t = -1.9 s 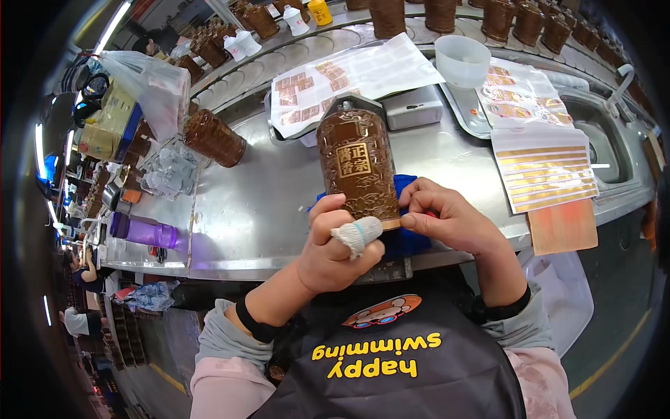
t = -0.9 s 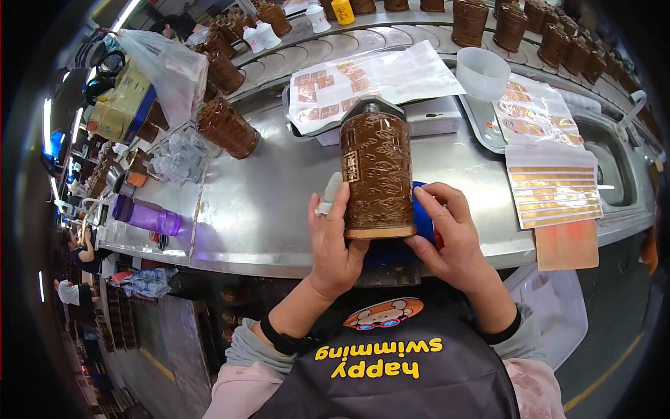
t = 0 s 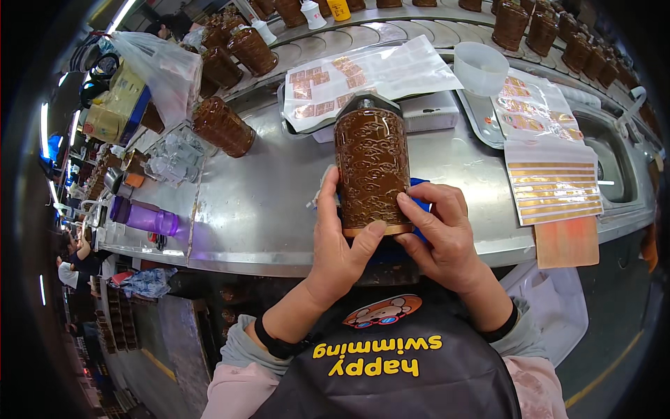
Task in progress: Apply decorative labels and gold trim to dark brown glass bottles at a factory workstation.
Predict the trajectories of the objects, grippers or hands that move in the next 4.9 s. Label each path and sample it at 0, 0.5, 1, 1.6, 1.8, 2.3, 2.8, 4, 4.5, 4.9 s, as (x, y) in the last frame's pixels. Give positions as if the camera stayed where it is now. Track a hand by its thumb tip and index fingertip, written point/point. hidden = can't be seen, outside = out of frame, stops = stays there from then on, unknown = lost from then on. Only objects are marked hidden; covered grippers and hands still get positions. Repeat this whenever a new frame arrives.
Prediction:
red squeegee: hidden hidden hidden hidden (437, 236) (448, 219) (447, 219) (433, 241) stops
left hand: (379, 223)/(337, 172) (378, 222)/(336, 174) (376, 262)/(371, 253) (393, 254)/(399, 253) (365, 250)/(368, 245) (380, 247)/(398, 246) (363, 253)/(373, 256) (380, 224)/(352, 181) (362, 230)/(342, 186) (355, 231)/(336, 190)
right hand: (404, 237)/(403, 198) (405, 236)/(403, 198) (409, 235)/(405, 194) (407, 234)/(405, 194) (415, 235)/(423, 189) (441, 223)/(447, 189) (438, 222)/(449, 196) (421, 255)/(401, 227) (416, 257)/(395, 232) (414, 256)/(393, 233)

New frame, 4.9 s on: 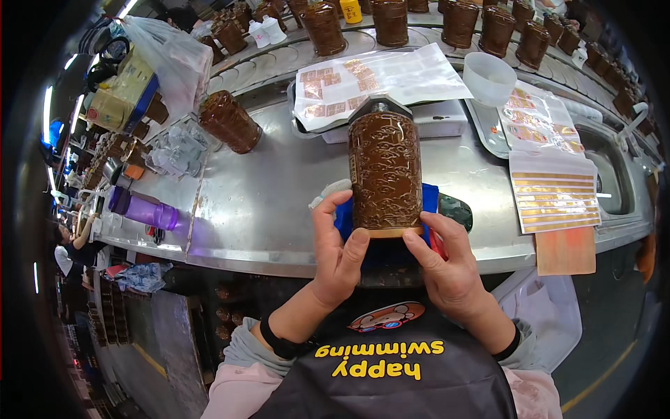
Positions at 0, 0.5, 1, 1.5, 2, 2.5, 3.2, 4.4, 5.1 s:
red squeegee: (439, 244) (440, 240) (439, 238) (439, 241) (440, 243) (439, 239) (465, 241) (434, 237) (433, 239)
left hand: (366, 232)/(347, 191) (384, 228)/(353, 182) (390, 223)/(353, 178) (366, 257)/(343, 218) (376, 261)/(375, 233) (377, 222)/(351, 185) (388, 248)/(407, 248) (381, 237)/(351, 191) (385, 221)/(354, 176)
right hand: (421, 260)/(403, 236) (424, 255)/(408, 230) (431, 254)/(414, 223) (434, 257)/(419, 224) (433, 259)/(411, 230) (432, 259)/(415, 228) (456, 232)/(461, 216) (430, 256)/(411, 231) (427, 255)/(406, 231)

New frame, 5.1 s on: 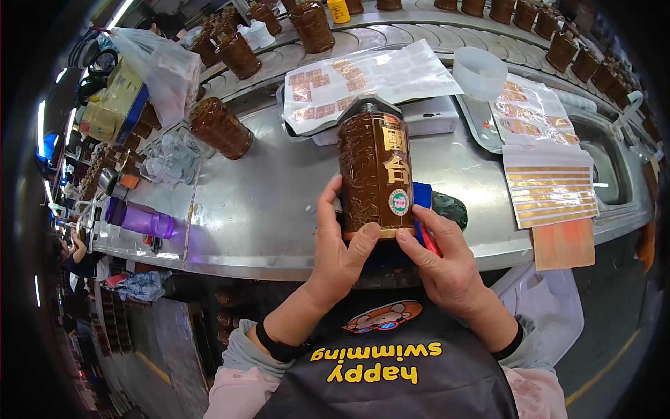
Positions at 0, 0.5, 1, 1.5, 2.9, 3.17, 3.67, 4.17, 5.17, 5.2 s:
red squeegee: (428, 239) (428, 241) (432, 240) (451, 246) (422, 238) (426, 238) (425, 239) (427, 239) (445, 227) (447, 222)
left hand: (378, 223)/(346, 178) (386, 230)/(342, 182) (383, 230)/(343, 180) (371, 256)/(380, 257) (377, 232)/(352, 186) (380, 227)/(355, 178) (369, 229)/(342, 184) (381, 226)/(355, 176) (373, 228)/(338, 180) (373, 228)/(340, 180)
right hand: (422, 255)/(400, 232) (420, 257)/(398, 236) (425, 256)/(405, 232) (451, 232)/(459, 210) (420, 212)/(421, 205) (423, 213)/(424, 207) (423, 213)/(424, 206) (423, 214)/(424, 209) (435, 215)/(438, 203) (438, 215)/(442, 202)

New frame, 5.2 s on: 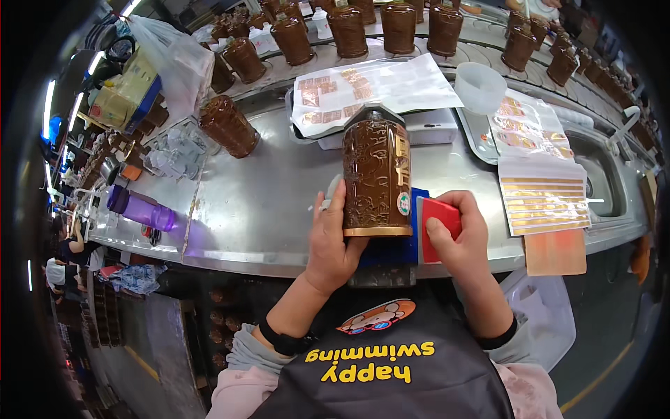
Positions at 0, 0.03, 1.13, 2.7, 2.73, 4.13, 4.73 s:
brown embossed bottle: (377, 176) (376, 177) (377, 175) (381, 186) (381, 187) (247, 326) (241, 299)
left hand: (370, 229)/(339, 182) (370, 229)/(341, 182) (365, 167)/(362, 129) (337, 122)/(369, 134) (338, 124)/(368, 133) (242, 324)/(236, 328) (237, 296)/(237, 299)
right hand: (430, 218)/(433, 208) (433, 217)/(437, 206) (425, 239)/(428, 200) (406, 240)/(429, 193) (407, 241)/(432, 194) (276, 253)/(257, 246) (275, 267)/(271, 251)

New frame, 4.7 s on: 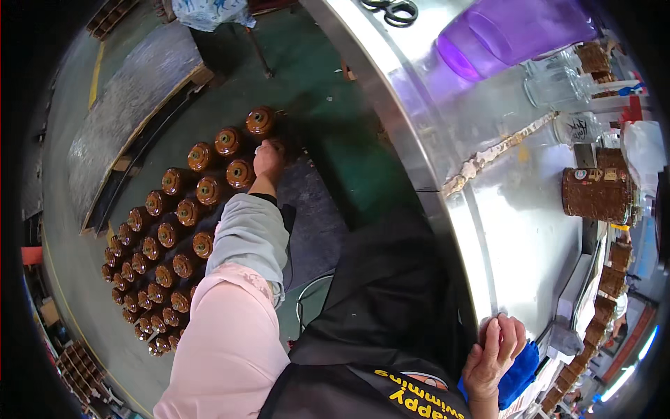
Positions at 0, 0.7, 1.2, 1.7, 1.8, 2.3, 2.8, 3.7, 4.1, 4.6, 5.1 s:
brown embossed bottle: (600, 194) (600, 194) (589, 181) (607, 246) (593, 301) (525, 353) (536, 358) (539, 348) (537, 347) (535, 348) (536, 353)
red squeegee: hidden (477, 321) (509, 368) (526, 397) (529, 401) hidden hidden hidden hidden hidden (539, 407)
left hand: (280, 147)/(272, 145) (305, 157)/(306, 155) (625, 182)/(623, 147) (650, 235)/(644, 215) (647, 288)/(642, 281) (577, 317)/(565, 335) (561, 367)/(568, 344) (521, 384)/(552, 354) (519, 387)/(547, 351) (513, 382)/(547, 359) (511, 386)/(541, 365)
right hand: (480, 343)/(492, 321) (454, 331)/(476, 309) (480, 407)/(501, 407) (520, 398)/(539, 395) (523, 395)/(548, 392) (504, 397)/(528, 395) (510, 391)/(535, 392) (518, 410)/(526, 405) (518, 382)/(532, 376) (536, 386)/(536, 385) (530, 409)/(530, 409)

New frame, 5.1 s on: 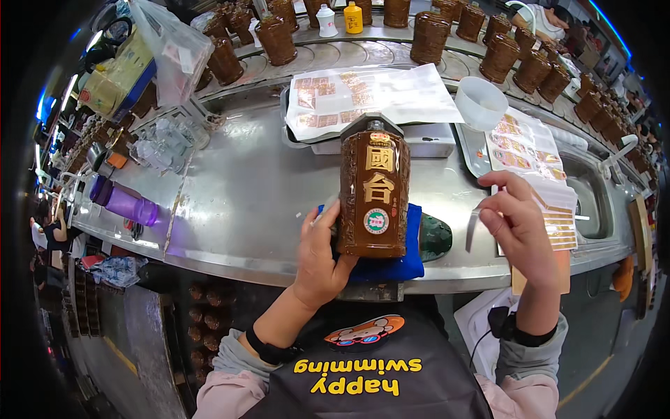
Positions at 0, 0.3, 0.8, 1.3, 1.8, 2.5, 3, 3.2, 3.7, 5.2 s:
red squeegee: (495, 192) (459, 216) (420, 221) (426, 245) (427, 249) (425, 250) (424, 250) (424, 251) (426, 252) (428, 247)
gold trim strip: (472, 227) (414, 256) (373, 250) (371, 249) (372, 246) (365, 248) (367, 249) (368, 248) (368, 247) (373, 245)
left hand: (365, 250)/(336, 203) (374, 280)/(344, 206) (352, 254)/(349, 250) (342, 249)/(336, 250) (343, 241)/(337, 249) (336, 242)/(331, 251) (339, 243)/(331, 250) (340, 242)/(332, 249) (340, 240)/(333, 250) (340, 244)/(339, 245)
right hand: (484, 214)/(486, 212) (431, 246)/(440, 240) (394, 256)/(405, 248) (397, 252)/(407, 249) (398, 251)/(407, 249) (393, 253)/(406, 253) (394, 253)/(407, 253) (393, 254)/(407, 253) (395, 253)/(408, 255) (402, 247)/(419, 250)

